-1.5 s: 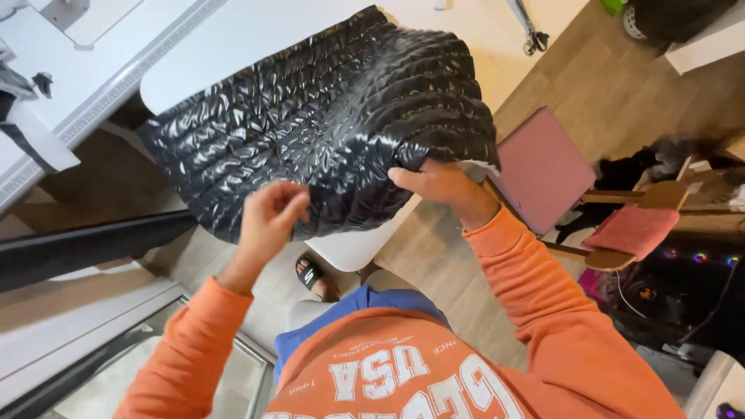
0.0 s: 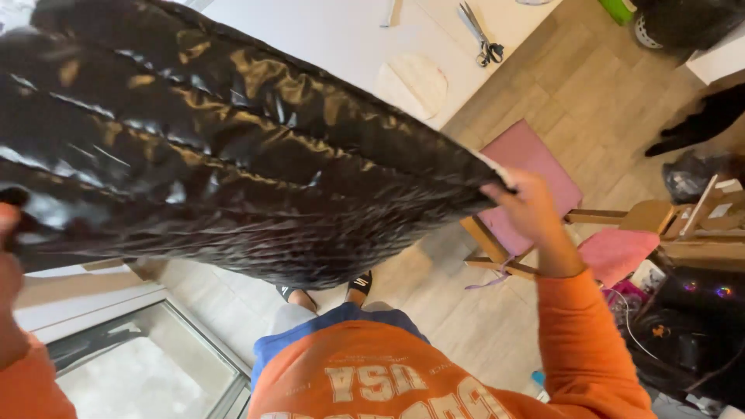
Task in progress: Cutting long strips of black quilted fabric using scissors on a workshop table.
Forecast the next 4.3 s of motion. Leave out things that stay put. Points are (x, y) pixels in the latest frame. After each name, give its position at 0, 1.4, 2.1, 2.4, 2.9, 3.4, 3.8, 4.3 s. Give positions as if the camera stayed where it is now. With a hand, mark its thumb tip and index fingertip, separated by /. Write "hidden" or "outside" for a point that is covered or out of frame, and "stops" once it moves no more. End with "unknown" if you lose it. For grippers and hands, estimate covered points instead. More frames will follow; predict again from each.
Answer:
black quilted fabric: (233, 163) (231, 118) (238, 136) (256, 160) (241, 143) stops
left hand: (11, 226)/(19, 208) (143, 165)/(140, 167) (199, 221)/(178, 225) (200, 237)/(175, 234) (252, 232)/(238, 206) (311, 196)/(312, 171) (307, 194)/(304, 164) (300, 167)/(322, 146)
right hand: (484, 187)/(486, 186) (262, 154)/(265, 136) (312, 213)/(315, 189) (348, 221)/(348, 197) (345, 214)/(345, 193) (352, 244)/(355, 230) (360, 259)/(362, 245) (362, 263)/(366, 247)

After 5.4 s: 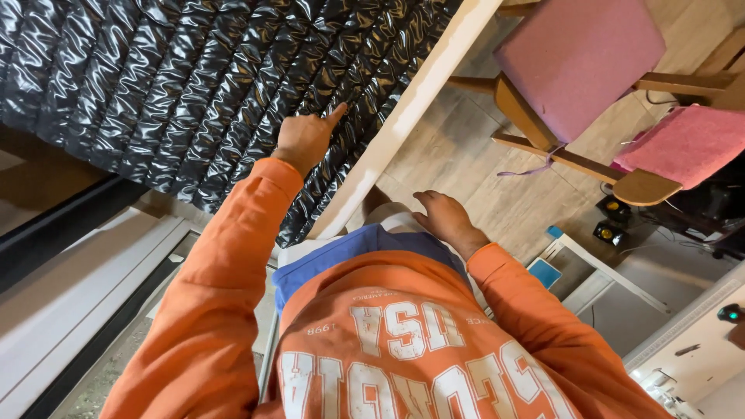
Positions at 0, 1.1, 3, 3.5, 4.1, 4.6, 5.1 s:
black quilted fabric: (215, 70) (232, 77) (385, 280) (358, 263) (302, 242) (435, 258) (530, 365)
left hand: (318, 137)/(340, 111) (260, 218)/(214, 216) (429, 230)/(432, 228) (382, 235)/(389, 231) (258, 132)/(257, 163) (331, 251)/(342, 213) (396, 253)/(405, 231)
right hand: (416, 214)/(415, 195) (358, 142)/(364, 148) outside/(374, 402) (456, 356)/(455, 352) (440, 335)/(424, 330) (673, 332)/(651, 319) (623, 412)/outside

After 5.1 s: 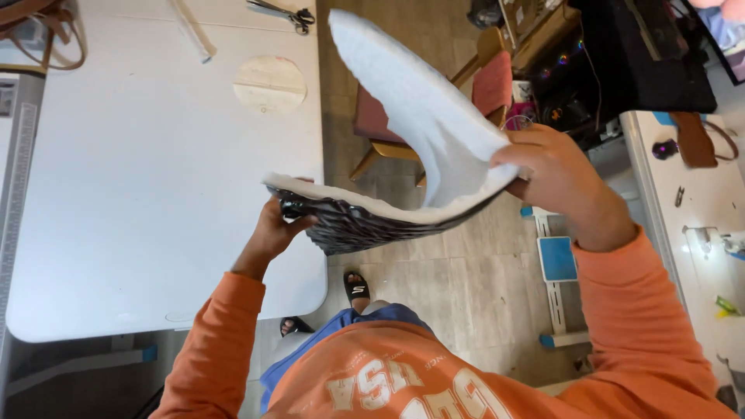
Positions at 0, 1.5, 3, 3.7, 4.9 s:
black quilted fabric: (431, 204) (213, 211) (175, 273) (173, 271) (177, 264)
left hand: (319, 219)/(312, 201) (228, 124)/(221, 113) (262, 196)/(257, 188) stops
right hand: (499, 181)/(493, 165) (359, 227)/(355, 216) (293, 176)/(300, 176) (288, 169)/(295, 167) (261, 196)/(270, 171)

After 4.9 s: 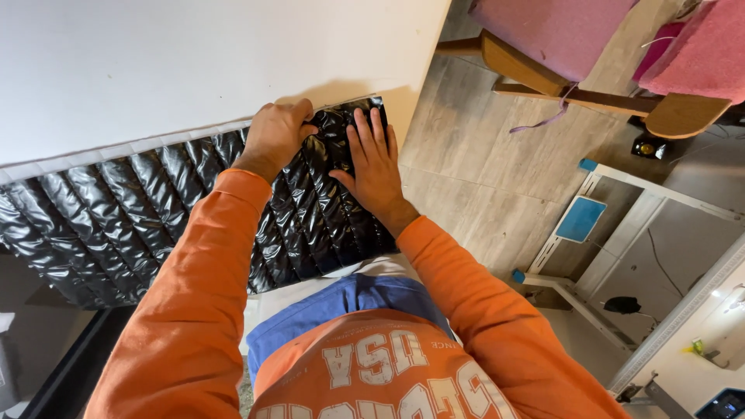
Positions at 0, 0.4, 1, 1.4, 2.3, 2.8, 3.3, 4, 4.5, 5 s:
black quilted fabric: (192, 209) (190, 208) (243, 214) (249, 210) (244, 182) (238, 184) (231, 186) (297, 197) (291, 196) (272, 196)
left hand: (312, 129)/(304, 117) (312, 130)/(305, 117) (167, 177)/(138, 154) (34, 217)/(23, 223) outside unknown
right hand: (326, 167)/(347, 126) (316, 164)/(338, 116) (321, 165)/(342, 116) (315, 167)/(340, 113) (345, 155)/(377, 114) (397, 158)/(428, 137) (435, 207)/(429, 205) (385, 242)/(387, 245) (395, 250)/(395, 256) (382, 253)/(387, 253)

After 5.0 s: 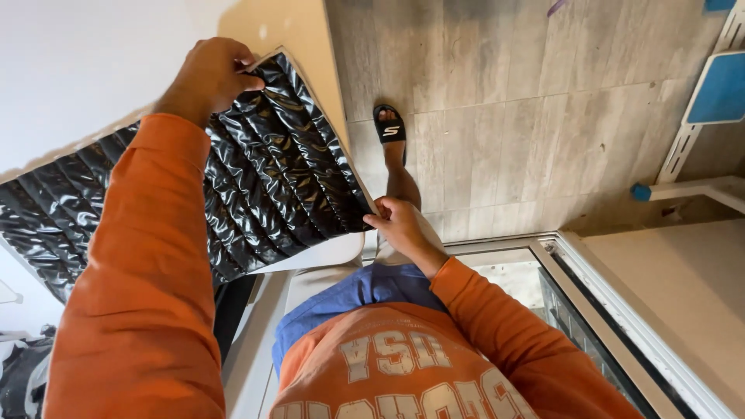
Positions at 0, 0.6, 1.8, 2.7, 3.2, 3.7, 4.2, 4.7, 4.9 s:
black quilted fabric: (221, 192) (226, 189) (181, 183) (184, 181) (179, 196) stops
left hand: (260, 85)/(254, 66) (270, 81)/(257, 66) (260, 98)/(246, 71) (303, 104)/(261, 62) (288, 197)/(237, 181) (290, 233)/(252, 261) (271, 194)/(229, 220) (216, 30)/(215, 31) (219, 37)/(219, 36)
right hand: (363, 218)/(369, 217) (366, 218)/(373, 216) (369, 218)/(371, 199) (376, 215)/(379, 217) (467, 199)/(473, 199) (433, 83)/(432, 73) outside outside outside

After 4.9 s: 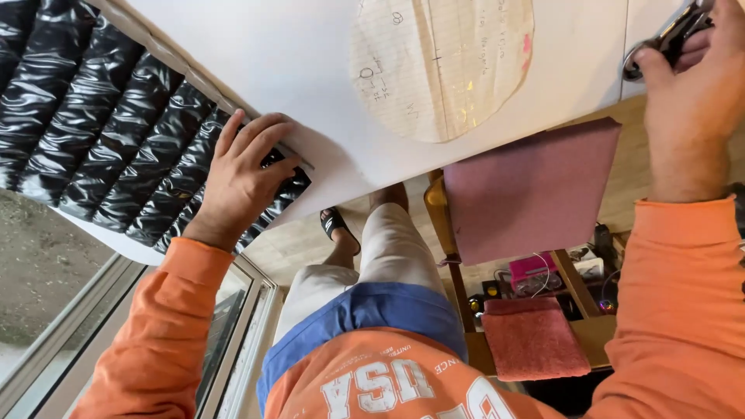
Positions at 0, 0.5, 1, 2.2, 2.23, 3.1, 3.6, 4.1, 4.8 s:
black quilted fabric: (93, 128) (93, 128) (93, 128) (93, 128) (93, 128) (254, 141) (253, 146) (255, 143) (262, 130)
black-handled tailor scissors: (681, 28) (688, 19) (692, 11) (372, 144) (360, 137) (402, 105) (375, 131) (368, 140) (363, 141)
left hand: (290, 160)/(292, 168) (289, 148)/(293, 161) (279, 169)/(275, 160) (305, 227)/(308, 210) (309, 220)/(311, 204) (339, 157)/(344, 154) (333, 164)/(337, 162) (339, 166)/(343, 163) (347, 158)/(349, 153)
right hand: (645, 52)/outside (633, 46)/(697, 13) (633, 52)/(691, 13) (417, 228)/(389, 160) (415, 223)/(383, 154) (469, 117)/(434, 94) (413, 141)/(401, 122) (400, 150)/(398, 130) (394, 146)/(388, 128)

